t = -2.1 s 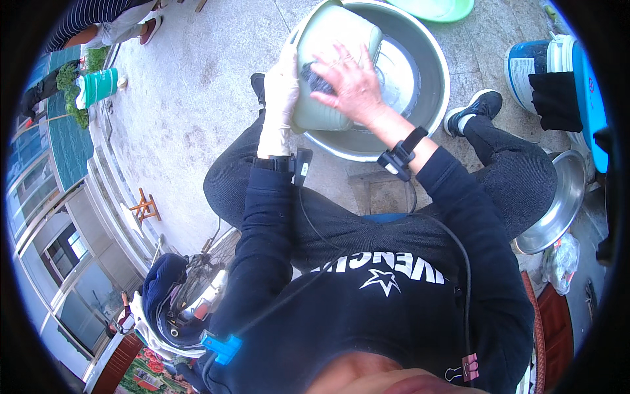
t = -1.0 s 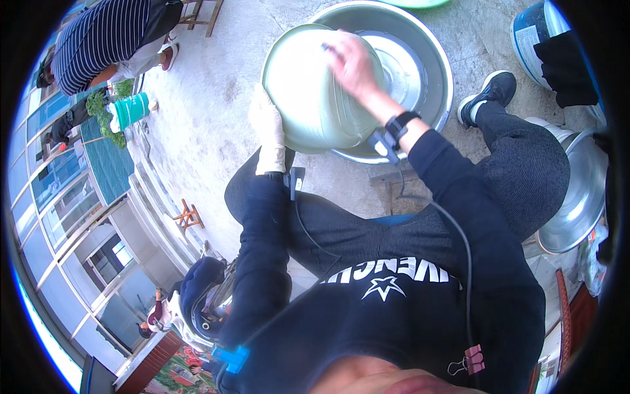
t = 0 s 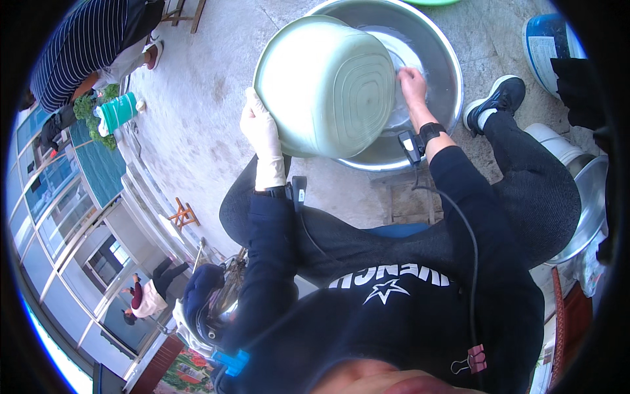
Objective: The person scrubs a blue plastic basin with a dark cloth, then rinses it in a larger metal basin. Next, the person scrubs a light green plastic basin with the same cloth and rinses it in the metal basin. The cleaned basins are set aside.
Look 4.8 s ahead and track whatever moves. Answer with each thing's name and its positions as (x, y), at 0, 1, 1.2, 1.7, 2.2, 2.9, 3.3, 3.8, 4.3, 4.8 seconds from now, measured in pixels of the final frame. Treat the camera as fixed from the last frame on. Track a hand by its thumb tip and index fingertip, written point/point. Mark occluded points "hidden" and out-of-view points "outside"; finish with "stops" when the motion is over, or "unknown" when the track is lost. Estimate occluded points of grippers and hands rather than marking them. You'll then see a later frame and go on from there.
light green plastic basin: (324, 87) (324, 86) (316, 89) (326, 83) (323, 83) (323, 81) (319, 83) (326, 83) (343, 82) (347, 96)
dark scrubbing cloth: (400, 76) (375, 34) (349, 56) (350, 63) (376, 32) (363, 41) (348, 50) (394, 93) (310, 99) (326, 72)
left hand: (251, 93)/(272, 104) (247, 104)/(262, 97) (248, 79)/(263, 86) (261, 87)/(278, 97) (253, 91)/(271, 99) (254, 88)/(274, 97) (252, 93)/(274, 104) (256, 90)/(274, 96) (281, 70)/(297, 76) (287, 88)/(306, 91)
right hand: (398, 72)/(397, 68) (377, 22)/(372, 24) (339, 54)/(344, 48) (351, 55)/(349, 51) (369, 35)/(366, 34) (363, 39)/(361, 40) (351, 44)/(350, 43) (395, 96)/(397, 88) (319, 103)/(317, 95) (327, 83)/(321, 70)

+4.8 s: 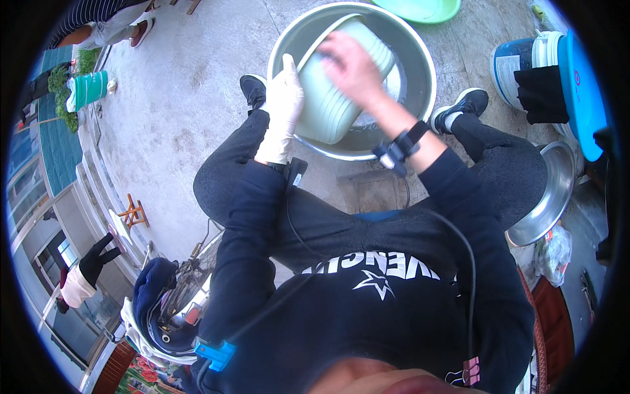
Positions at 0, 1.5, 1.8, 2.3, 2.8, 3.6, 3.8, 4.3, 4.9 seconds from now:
light green plastic basin: (340, 79) (327, 80) (336, 73) (324, 71) (328, 64) (300, 68) (305, 66) (301, 68) (309, 64)
dark scrubbing cloth: (327, 53) (331, 28) (335, 24) (343, 18) (351, 39) (360, 71) (316, 45) (344, 35) (385, 65)
left hand: (289, 60)/(300, 71) (269, 71)/(280, 84) (261, 70)/(277, 78) (265, 64)/(277, 85) (275, 42)/(281, 54) (236, 55)/(248, 69) (242, 52)/(252, 67) (239, 55)/(247, 69) (248, 45)/(257, 59)
right hand: (326, 63)/(323, 51) (331, 37)/(326, 31) (302, 53)/(298, 51) (335, 24)/(338, 21) (293, 61)/(293, 54) (357, 75)/(357, 68) (325, 47)/(330, 35) (346, 41)/(353, 31) (378, 64)/(385, 60)

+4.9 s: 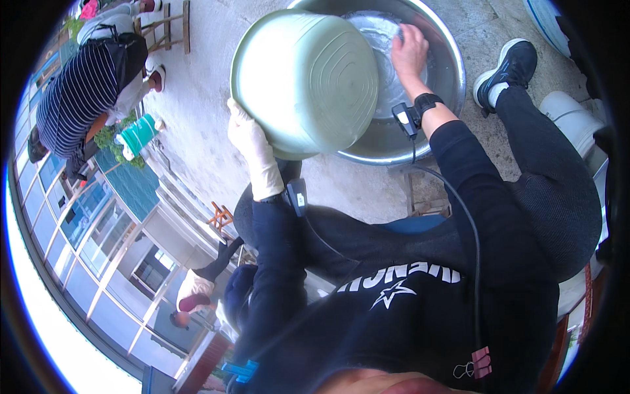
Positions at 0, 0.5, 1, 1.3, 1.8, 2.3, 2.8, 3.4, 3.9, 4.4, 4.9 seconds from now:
dark scrubbing cloth: (400, 36) (353, 38) (360, 45) (402, 58) (323, 82) (365, 63) (385, 77) (320, 77) (315, 126) (307, 93) (405, 59)
right hand: (392, 39)/(397, 30) (350, 49)/(355, 35) (355, 50)/(359, 38) (392, 67)/(400, 57) (330, 79)/(334, 63) (360, 70)/(365, 58) (382, 68)/(385, 65) (322, 94)/(326, 86) (312, 131)/(314, 125) (308, 103)/(310, 89) (400, 75)/(404, 63)

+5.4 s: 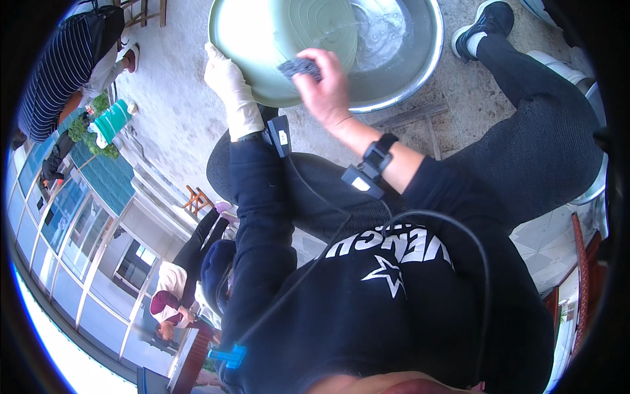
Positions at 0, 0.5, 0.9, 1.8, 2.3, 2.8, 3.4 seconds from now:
dark scrubbing cloth: (300, 68) (327, 80) (340, 71) (312, 43) (339, 60) (363, 33) (317, 2)
left hand: (209, 47)/(234, 51) (208, 47)/(228, 50) stops
right hand: (313, 72)/(313, 60) (336, 81)/(333, 68) (344, 67)/(350, 59) (319, 44)/(328, 23) (338, 65)/(337, 49) (358, 26)/(363, 21) (320, 17)/(318, 5)

